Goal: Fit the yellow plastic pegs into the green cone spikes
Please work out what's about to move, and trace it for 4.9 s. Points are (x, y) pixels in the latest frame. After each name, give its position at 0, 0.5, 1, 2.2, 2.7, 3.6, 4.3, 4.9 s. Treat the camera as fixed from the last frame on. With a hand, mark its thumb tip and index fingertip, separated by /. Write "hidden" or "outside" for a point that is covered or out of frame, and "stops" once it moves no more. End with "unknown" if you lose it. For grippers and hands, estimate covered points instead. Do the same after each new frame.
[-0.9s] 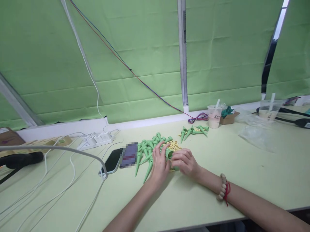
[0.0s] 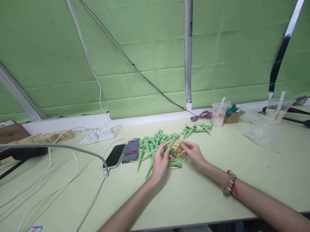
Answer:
green cone spike: (172, 142) (174, 143) (180, 145) (176, 146) (173, 142) (164, 137) (170, 136) (165, 134)
yellow plastic peg: (180, 142) (180, 145) (186, 147) (183, 147) (178, 144) (170, 139) (175, 135) (174, 135)
left hand: (171, 147)/(171, 142) (171, 148)/(172, 143) (176, 152)/(178, 148) (176, 155)/(178, 148) (169, 150)/(172, 143) (160, 144)/(163, 139) (167, 141)/(168, 138) (163, 140)/(166, 141)
right hand: (179, 143)/(177, 144) (180, 145)/(180, 149) (180, 146)/(181, 143) (183, 146)/(183, 147) (177, 141)/(178, 142) (171, 137)/(169, 140) (176, 137)/(175, 136) (174, 137)/(175, 136)

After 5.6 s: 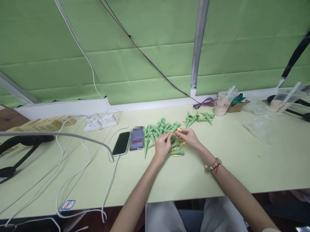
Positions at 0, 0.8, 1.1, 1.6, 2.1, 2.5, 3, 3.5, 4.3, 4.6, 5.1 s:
left hand: (170, 135)/(172, 132) (167, 133)/(169, 129) (171, 135)/(171, 132) (170, 133)/(171, 132) (174, 135)/(176, 138) (171, 133)/(171, 130) (172, 134)/(172, 131) (171, 133)/(171, 131) (170, 133)/(171, 131) (171, 135)/(171, 132) (168, 132)/(170, 129)
right hand: (175, 132)/(174, 134) (177, 129)/(175, 129) (177, 130)/(179, 130) (178, 127)/(180, 126) (180, 129)/(180, 133) (176, 128)/(175, 132) (177, 129)/(176, 131) (179, 130)/(179, 129) (177, 129)/(180, 131) (178, 132)/(179, 135) (176, 130)/(175, 130)

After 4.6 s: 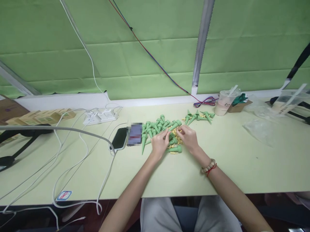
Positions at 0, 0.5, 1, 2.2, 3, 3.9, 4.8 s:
green cone spike: (175, 126) (173, 124) (173, 126) (172, 125) (170, 124) (171, 129) (162, 132)
yellow plastic peg: (178, 130) (174, 128) (177, 128) (176, 129) (173, 128) (175, 132) (168, 134)
left hand: (169, 132)/(169, 129) (166, 129)/(168, 127) (169, 131)/(169, 130) (170, 129)/(172, 131) (166, 129)/(169, 136) (170, 131)/(170, 132) (165, 126)/(166, 128)
right hand: (176, 130)/(177, 133) (175, 128)/(174, 128) (174, 128)/(176, 129) (177, 126)/(175, 129) (173, 128)/(171, 131) (172, 134)/(170, 136) (168, 134)/(166, 134)

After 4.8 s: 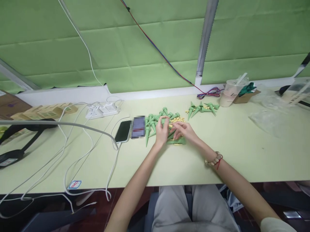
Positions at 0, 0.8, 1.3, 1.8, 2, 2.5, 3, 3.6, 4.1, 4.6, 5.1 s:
left hand: (169, 118)/(170, 120) (175, 122)/(174, 123) (171, 119)/(171, 121) (173, 121)/(173, 121) (173, 121)/(173, 120) (163, 118)/(167, 117) (167, 121)/(171, 119) (171, 121)/(171, 122) stops
right hand: (172, 126)/(170, 126) (173, 132)/(177, 130) (171, 129)/(173, 127) (171, 130)/(176, 132) (171, 132)/(178, 130) (170, 129)/(171, 131) (171, 127)/(169, 135) (171, 130)/(171, 135) (171, 126)/(169, 132) (170, 130)/(170, 133) (172, 132)/(174, 130)

